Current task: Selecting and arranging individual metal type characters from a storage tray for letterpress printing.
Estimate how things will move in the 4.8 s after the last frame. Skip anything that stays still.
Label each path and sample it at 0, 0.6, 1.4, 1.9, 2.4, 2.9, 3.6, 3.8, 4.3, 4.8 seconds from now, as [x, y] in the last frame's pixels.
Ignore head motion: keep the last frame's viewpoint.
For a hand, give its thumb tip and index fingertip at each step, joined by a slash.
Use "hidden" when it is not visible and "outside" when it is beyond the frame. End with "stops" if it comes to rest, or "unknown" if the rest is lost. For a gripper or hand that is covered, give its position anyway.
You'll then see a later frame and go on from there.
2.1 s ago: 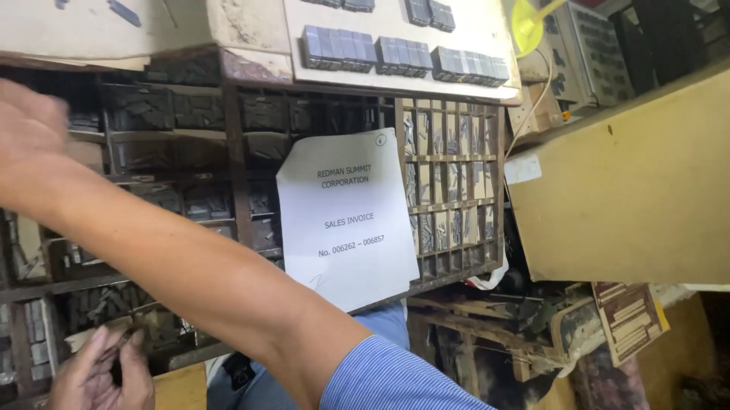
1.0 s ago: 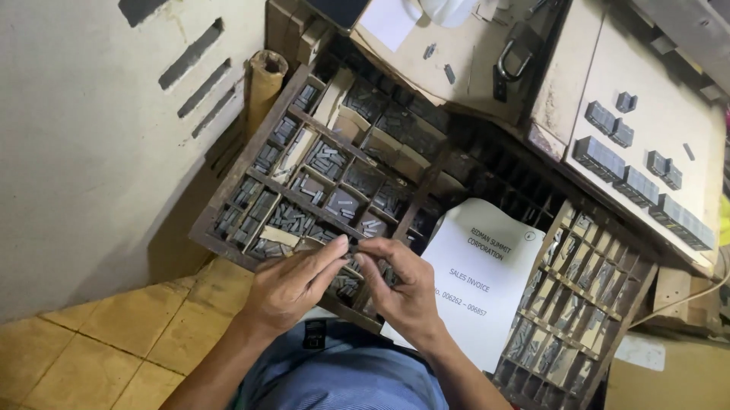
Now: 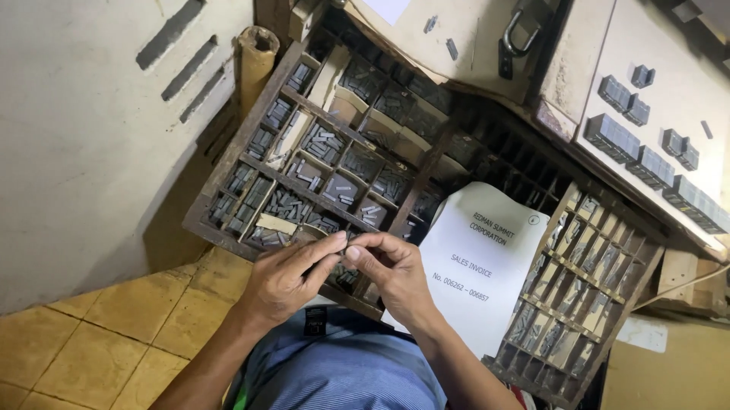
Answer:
small row of metal type: [340, 251] hidden hidden hidden [321, 283] [309, 274] hidden hidden hidden [257, 228]
single metal type piece: hidden hidden hidden hidden hidden hidden hidden hidden [234, 163] [282, 210]
left hand: [339, 252]/[348, 228] [315, 224]/[314, 225] [303, 216]/[299, 209] [312, 255]/[317, 244] [320, 290]/[329, 281] [307, 283]/[317, 275] [299, 275]/[306, 265] [303, 271]/[307, 259] [267, 255]/[263, 243] [266, 230]/[254, 212]
right hand: [348, 250]/[347, 245] [336, 269]/[335, 250] [340, 269]/[333, 257] [295, 168]/[291, 164] [267, 189]/[247, 179] [247, 173]/[252, 165] [265, 176]/[277, 174] [267, 188]/[273, 193] [255, 167]/[261, 184] [283, 217]/[275, 211]

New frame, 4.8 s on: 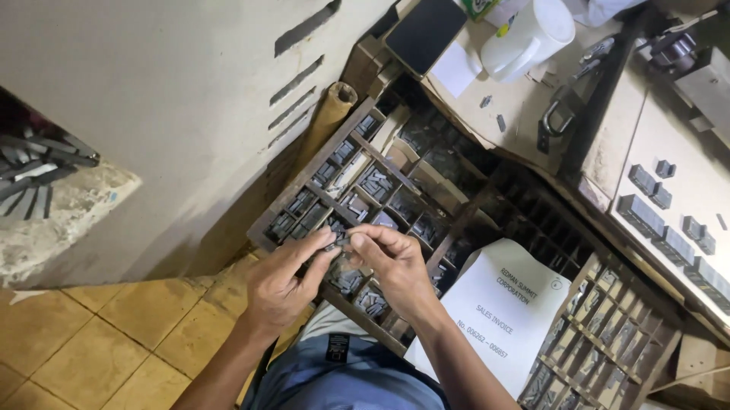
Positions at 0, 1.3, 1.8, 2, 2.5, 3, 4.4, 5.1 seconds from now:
small row of metal type: [330, 245] [323, 267] [319, 265] [322, 269] [332, 279] [335, 280] [337, 285] [317, 282]
single metal type piece: [348, 233] [331, 267] hidden hidden hidden hidden hidden hidden
left hand: [335, 248]/[332, 230] [326, 270]/[325, 260] [321, 270]/[314, 255] [321, 266]/[319, 262] [334, 280]/[338, 260] [336, 282]/[341, 256] [329, 274]/[330, 267] [323, 291]/[322, 269]
right hand: [348, 239]/[341, 233] [345, 273]/[333, 259] [330, 310]/[315, 297] [341, 307]/[331, 297] [340, 293]/[334, 287] [338, 293]/[337, 290] [347, 300]/[342, 290] [386, 132]/[381, 118]

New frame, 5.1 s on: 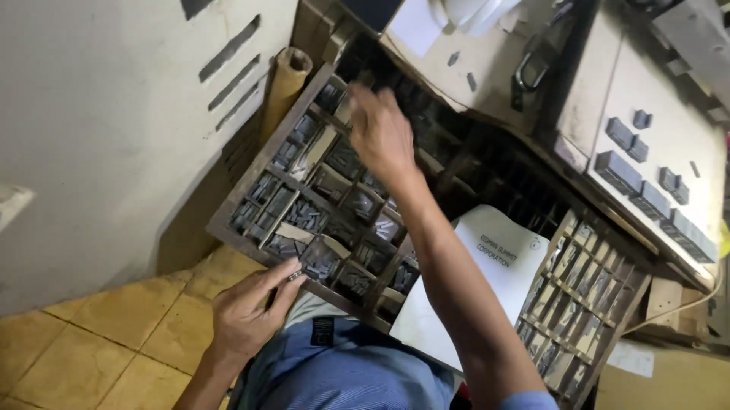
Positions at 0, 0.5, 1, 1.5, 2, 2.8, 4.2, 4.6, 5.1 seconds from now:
small row of metal type: [293, 274] [284, 270] [262, 277] [296, 271] [343, 264] [364, 282] [347, 282] [339, 282] [331, 285]
single metal type piece: hidden hidden hidden hidden [368, 250] [375, 276] hidden hidden hidden
left hand: [301, 283]/[296, 261] [291, 280]/[283, 259] [259, 292]/[254, 261] [230, 347]/[256, 275] [347, 263]/[344, 251] [361, 289]/[363, 265] [349, 281]/[350, 277] [340, 282]/[334, 265] [326, 285]/[331, 276]
right hand: [352, 104]/[346, 90] [338, 81]/[346, 86] [335, 91]/[340, 86] [353, 107]/[356, 85] [376, 255]/[367, 247] [379, 293]/[373, 272] [365, 327]/[346, 309] [356, 317]/[342, 307] [336, 288]/[329, 279]

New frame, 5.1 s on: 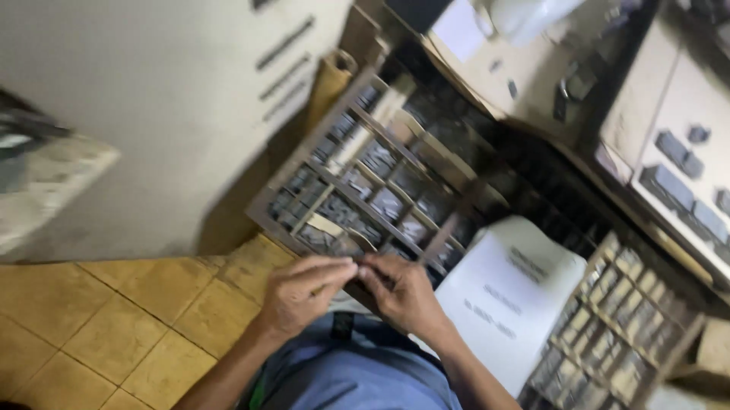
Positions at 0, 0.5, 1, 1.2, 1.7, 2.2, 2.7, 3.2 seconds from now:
small row of metal type: [350, 270] [310, 260] [289, 252] [292, 252] [409, 303] [451, 347] [447, 342] [448, 339]
single metal type piece: hidden hidden [300, 184] [360, 232] [436, 301] [454, 346] stops
left hand: [346, 270]/[351, 260] [316, 267]/[312, 257] [285, 253]/[284, 238] [294, 258]/[297, 256] [414, 306]/[418, 290] [457, 352]/[473, 335] [454, 346]/[474, 328] [448, 342]/[467, 322]
right hand: [354, 274]/[349, 266] [302, 191]/[301, 187] [300, 196]/[306, 197] [354, 229]/[356, 227] [450, 310]/[440, 300] [457, 344]/[450, 335] [452, 341]/[447, 320] [459, 346]/[454, 333]

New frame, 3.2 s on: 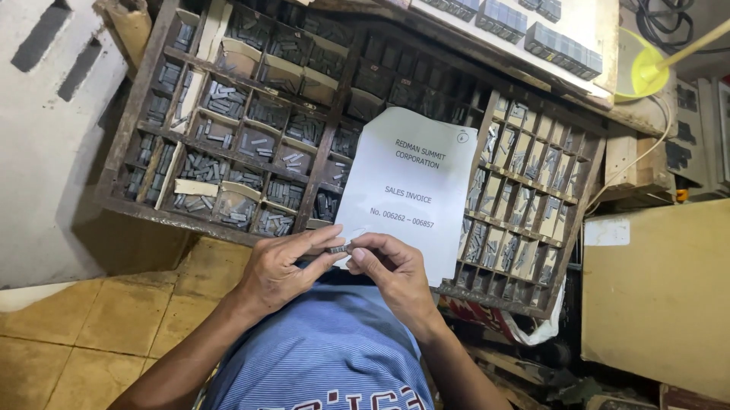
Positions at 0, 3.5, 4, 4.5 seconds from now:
right hand: [355, 251]/[349, 242] outside outside outside

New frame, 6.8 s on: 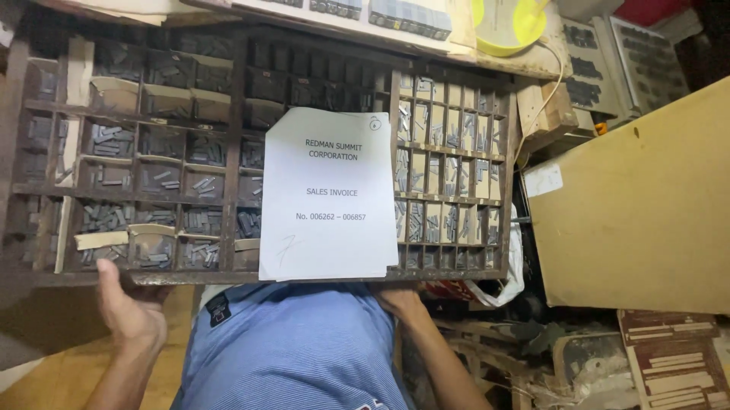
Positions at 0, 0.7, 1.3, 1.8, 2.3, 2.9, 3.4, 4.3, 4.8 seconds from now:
wooden compartment type tray: [245, 154] [244, 155] [235, 133] [231, 98] [219, 88] stops
white sales invoice sheets: [330, 194] [328, 193] [343, 163] [332, 119] stops
left hand: [92, 263]/[105, 254] [89, 254]/[86, 253] [61, 222]/[69, 197] [78, 188]/[77, 188] [184, 217]/[190, 227] [265, 267]/[269, 242] [260, 268]/[265, 247] [266, 273]/[268, 248] unknown
right hand: [364, 276]/[372, 270] [445, 282]/[448, 292] [490, 255]/[482, 249] [449, 222]/[448, 225] [365, 237]/[353, 227] [363, 232]/[367, 238] [360, 247]/[367, 250] [363, 247]/[353, 222] unknown

